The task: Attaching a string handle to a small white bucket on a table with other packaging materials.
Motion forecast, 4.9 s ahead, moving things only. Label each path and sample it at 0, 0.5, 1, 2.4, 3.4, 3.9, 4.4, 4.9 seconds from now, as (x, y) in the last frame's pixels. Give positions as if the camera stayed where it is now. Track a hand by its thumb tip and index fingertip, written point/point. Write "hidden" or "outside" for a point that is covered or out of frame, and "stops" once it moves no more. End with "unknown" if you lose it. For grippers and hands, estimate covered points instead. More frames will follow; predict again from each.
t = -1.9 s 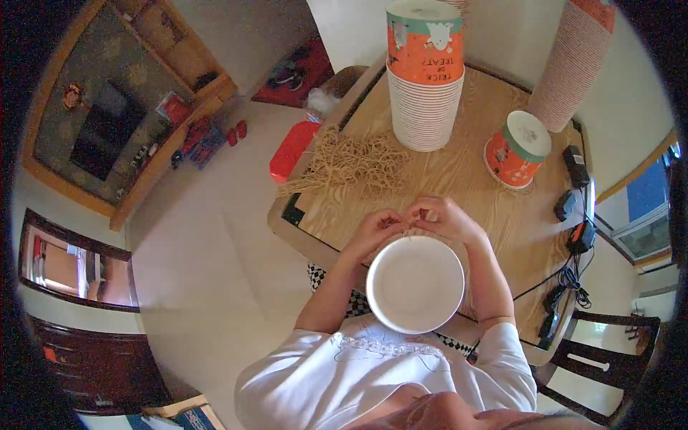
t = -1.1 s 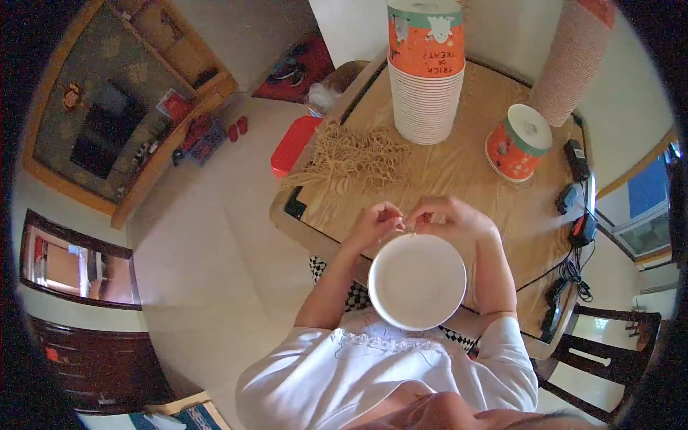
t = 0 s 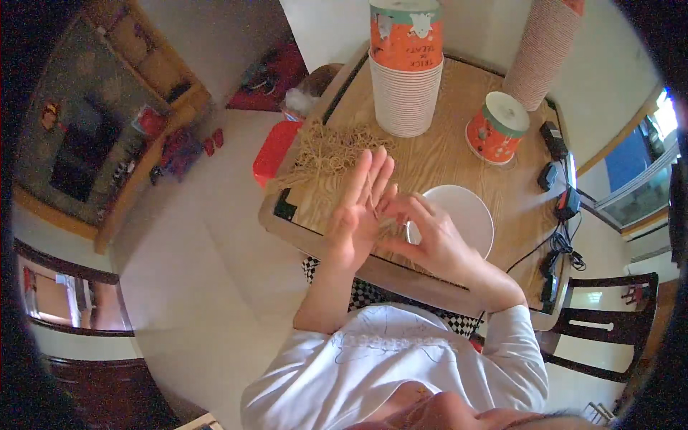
piece of tan twine: (387, 223) (429, 215) (412, 224) (415, 193) (422, 191) (429, 197) (433, 196) (436, 198)
left hand: (345, 210)/(366, 150) (419, 248)/(423, 229) (371, 235)/(371, 231) (411, 193)/(413, 198) (417, 194)/(414, 192) (425, 199)/(426, 199) (428, 200)/(429, 200) (434, 205)/(434, 198)
right hand: (386, 239)/(389, 219) (449, 208)/(451, 201) (454, 219)/(456, 214) (426, 198)/(427, 187) (437, 196)/(441, 191) (437, 206)/(437, 186) (440, 201)/(447, 193) (441, 196)/(453, 195)

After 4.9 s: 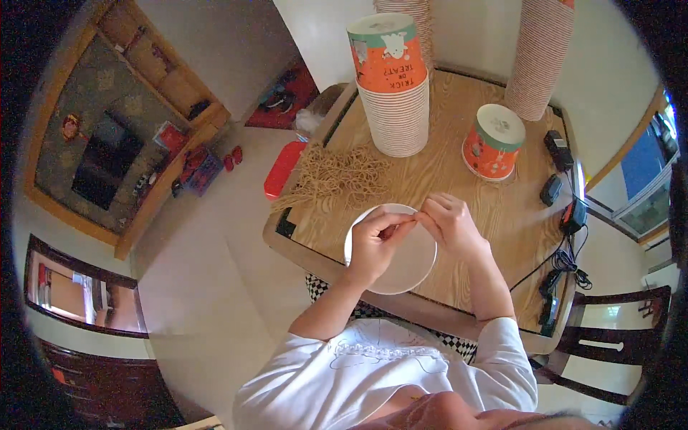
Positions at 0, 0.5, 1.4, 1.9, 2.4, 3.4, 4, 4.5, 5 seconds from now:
paper bucket with white interior: (392, 250) (389, 248) (382, 246) (379, 245) (374, 241) stops
piece of tan twine: (413, 219) (414, 234) (419, 227) (416, 224) (410, 220) (404, 221) (404, 207) (397, 219) (405, 219)
left hand: (411, 226)/(411, 219) (418, 237)/(409, 236) (418, 232)/(414, 230) (412, 228)/(411, 226) (406, 223)/(405, 219) (399, 223)/(399, 226) (402, 212)/(401, 210) (396, 223)/(393, 221) (396, 226)/(395, 226)
right hand: (416, 217)/(430, 216) (441, 230)/(439, 227) (430, 229)/(428, 224) (425, 228)/(420, 220) (421, 224)/(415, 214) (415, 222)/(411, 209) (414, 210)/(415, 207) (417, 207)/(416, 203) (417, 217)/(411, 210)

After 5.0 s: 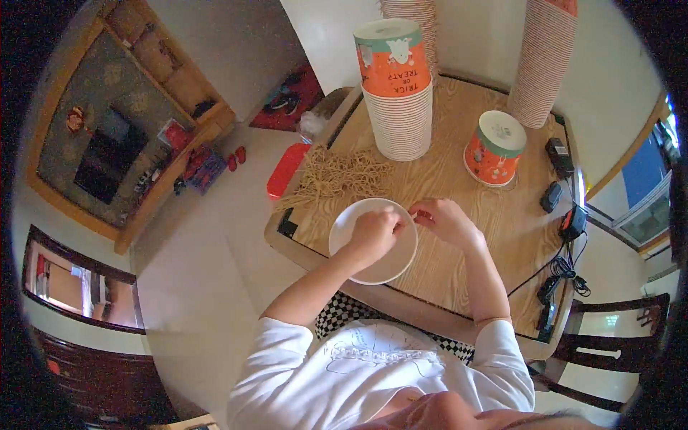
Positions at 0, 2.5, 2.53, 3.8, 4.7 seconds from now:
paper bucket with white interior: (373, 241) (420, 275) stops
piece of tan twine: (405, 221) (410, 290) stops

